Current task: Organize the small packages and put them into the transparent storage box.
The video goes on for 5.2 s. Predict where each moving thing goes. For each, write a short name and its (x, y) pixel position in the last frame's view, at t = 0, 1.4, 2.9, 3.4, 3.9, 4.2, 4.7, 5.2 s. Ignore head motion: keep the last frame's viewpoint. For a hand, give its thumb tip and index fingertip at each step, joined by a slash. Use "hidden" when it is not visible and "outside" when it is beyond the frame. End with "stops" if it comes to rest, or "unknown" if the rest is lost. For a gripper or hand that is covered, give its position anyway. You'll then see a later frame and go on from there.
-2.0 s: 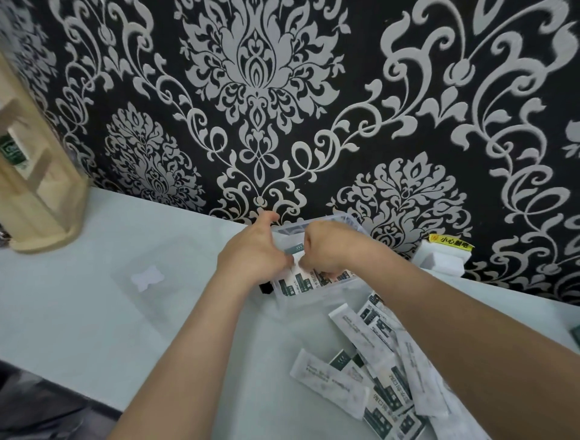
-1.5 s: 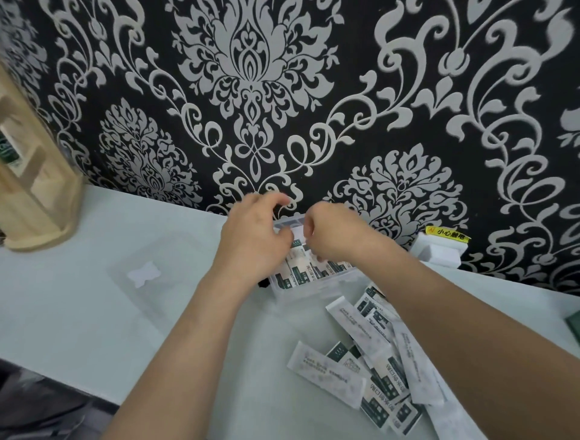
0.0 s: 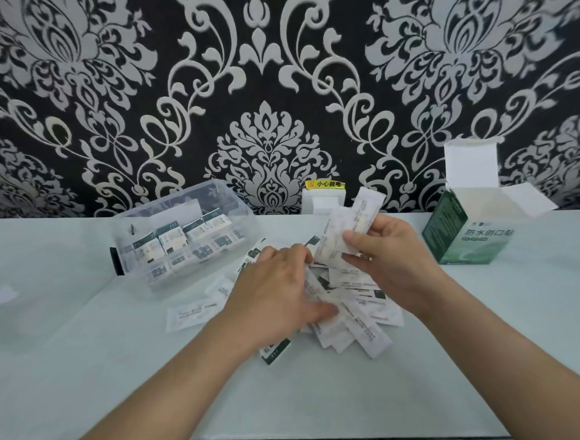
stack of green and white bandage packets: (350, 227) (325, 263) (386, 262) (397, 266) (395, 273) (395, 281) (420, 240) (381, 242)
left hand: (340, 303)/(315, 257) (352, 311)/(329, 211) (388, 354)/(373, 279) (357, 298)/(366, 272) (394, 354)/(387, 285) (347, 326)/(379, 302) (372, 260)/(382, 259) (381, 235)/(379, 221)
right hand: (343, 236)/(334, 221) (315, 269)/(294, 247) (382, 283)/(381, 274) (383, 291)/(397, 283) (387, 290)/(409, 302) (389, 303)/(410, 312) (403, 242)/(397, 251) (374, 226)/(346, 231)

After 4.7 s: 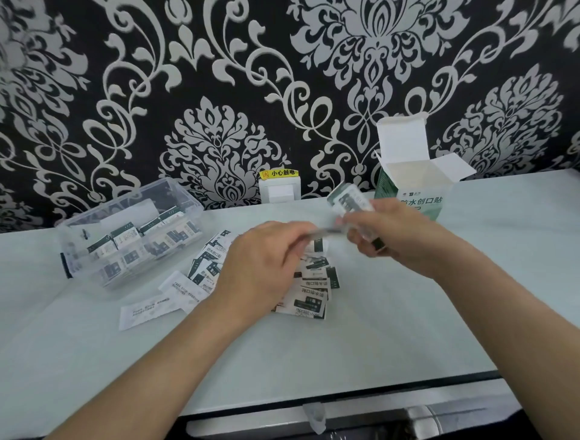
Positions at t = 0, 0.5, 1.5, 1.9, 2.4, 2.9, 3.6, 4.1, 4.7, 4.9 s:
stack of green and white bandage packets: (355, 213) (314, 217) (281, 251) (259, 242) (254, 223) (256, 232) (247, 237) (263, 242) (252, 235) (246, 236)
left hand: (307, 235)/(317, 234) (311, 211)/(311, 199) (304, 288)/(299, 214) (261, 255)/(261, 226) (252, 238)/(256, 213) (255, 238)/(260, 213) (264, 227)/(267, 212) (305, 292)/(278, 184) (286, 272)/(278, 200) (281, 271)/(273, 212)
right hand: (340, 217)/(337, 227) (306, 204)/(283, 212) (283, 266)/(255, 244) (279, 234)/(259, 240) (283, 212)/(262, 216) (281, 207)/(262, 213) (251, 261)/(279, 252) (256, 234)/(259, 245) (253, 245)/(253, 247) (239, 245)/(240, 250)

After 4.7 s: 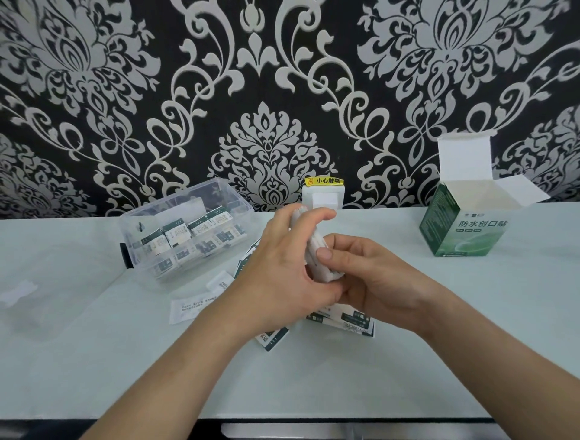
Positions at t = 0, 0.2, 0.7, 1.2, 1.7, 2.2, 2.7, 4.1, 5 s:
stack of green and white bandage packets: (317, 247) (312, 247) (215, 193) (184, 223) (187, 230) (190, 230) (158, 232) hidden hidden
stack of green and white bandage packets: hidden hidden hidden hidden hidden hidden hidden (290, 248) (314, 243)
left hand: (347, 286)/(341, 212) (340, 285)/(335, 224) (259, 228)/(239, 175) (162, 229)/(186, 238) (158, 238)/(188, 242) (161, 234)/(189, 236) (242, 265)/(265, 247) (285, 228)/(296, 216) (285, 253)/(311, 205)
right hand: (315, 256)/(310, 258) (302, 255)/(297, 259) (215, 198)/(206, 203) (198, 227)/(210, 217) (201, 224)/(204, 217) (203, 230)/(208, 220) (236, 196)/(236, 197) (303, 227)/(294, 239) (313, 238)/(305, 240)

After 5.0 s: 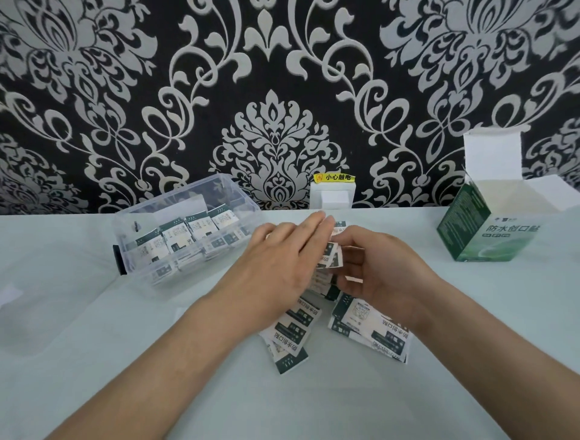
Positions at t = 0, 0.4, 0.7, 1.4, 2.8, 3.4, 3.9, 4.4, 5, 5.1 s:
stack of green and white bandage packets: (330, 249) (335, 249) (319, 260) (300, 280) (310, 266) (309, 276) (304, 253) (301, 270) (310, 259) (311, 260)
left hand: (297, 259)/(327, 207) (324, 276)/(334, 209) (272, 282)/(292, 242) (269, 271)/(283, 265) (290, 276)/(298, 234) (321, 296)/(320, 261) (333, 275)/(319, 205) (305, 231)/(306, 241) (341, 302)/(331, 217) (343, 306)/(334, 217)
right hand: (328, 244)/(320, 245) (315, 255)/(304, 240) (326, 259)/(318, 249) (301, 277)/(279, 272) (299, 257)/(280, 261) (316, 268)/(300, 249) (304, 261)/(285, 246) (288, 284)/(294, 279) (305, 257)/(289, 248) (301, 266)/(294, 252)

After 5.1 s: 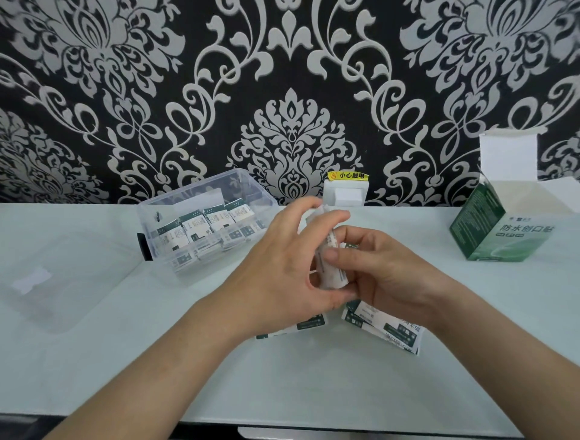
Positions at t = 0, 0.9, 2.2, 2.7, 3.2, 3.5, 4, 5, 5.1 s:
stack of green and white bandage packets: (329, 251) (314, 247) (221, 214) (223, 222) (223, 219) (222, 214) (222, 220) stops
left hand: (359, 296)/(352, 211) (290, 219)/(295, 207) (203, 224)/(225, 229) (204, 223)/(225, 231) (202, 225)/(223, 230) (200, 226)/(221, 229) (200, 196)/(229, 197) (312, 231)/(316, 203) (314, 237)/(318, 206)
right hand: (320, 256)/(312, 243) (321, 256)/(313, 247) (233, 216)/(228, 202) (228, 212)/(229, 207) (221, 220)/(241, 224) (220, 228)/(242, 232) (213, 174)/(225, 189) (333, 229)/(327, 237) (335, 228)/(325, 234)

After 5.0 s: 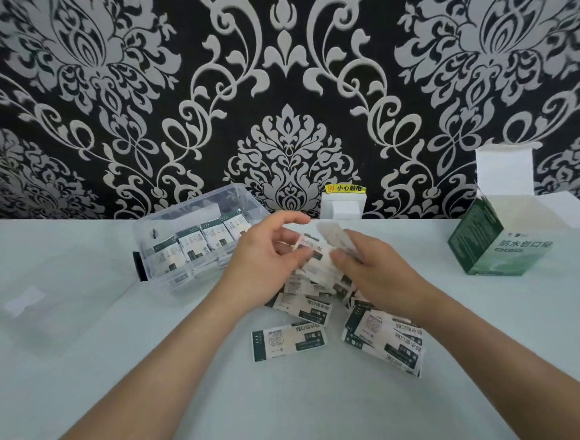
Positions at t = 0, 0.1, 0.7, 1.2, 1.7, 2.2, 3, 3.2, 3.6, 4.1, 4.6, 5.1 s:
bunch of green and white bandage packets: (324, 254) (326, 264) (320, 243) (334, 264) (366, 253) (356, 241) (335, 242) (333, 244) (341, 254) (340, 256) (344, 253) (356, 258)
left hand: (310, 249)/(314, 220) (312, 254)/(316, 224) (326, 227)/(318, 201) (365, 311)/(356, 234) (314, 278)/(318, 259) (355, 273)/(335, 226) (321, 252)/(314, 221) (316, 246)/(315, 223) (326, 238)/(338, 237) (332, 235)/(328, 219) (315, 236)/(322, 219) (323, 259)/(336, 238)
right hand: (331, 246)/(325, 254) (333, 245)/(323, 251) (314, 250)/(304, 272) (316, 272)/(310, 278) (352, 273)/(363, 247) (334, 250)/(348, 259) (334, 242)/(323, 244) (328, 252)/(320, 250) (325, 255)/(317, 248) (325, 251)/(316, 253) (331, 251)/(327, 254) (352, 221)/(336, 249)

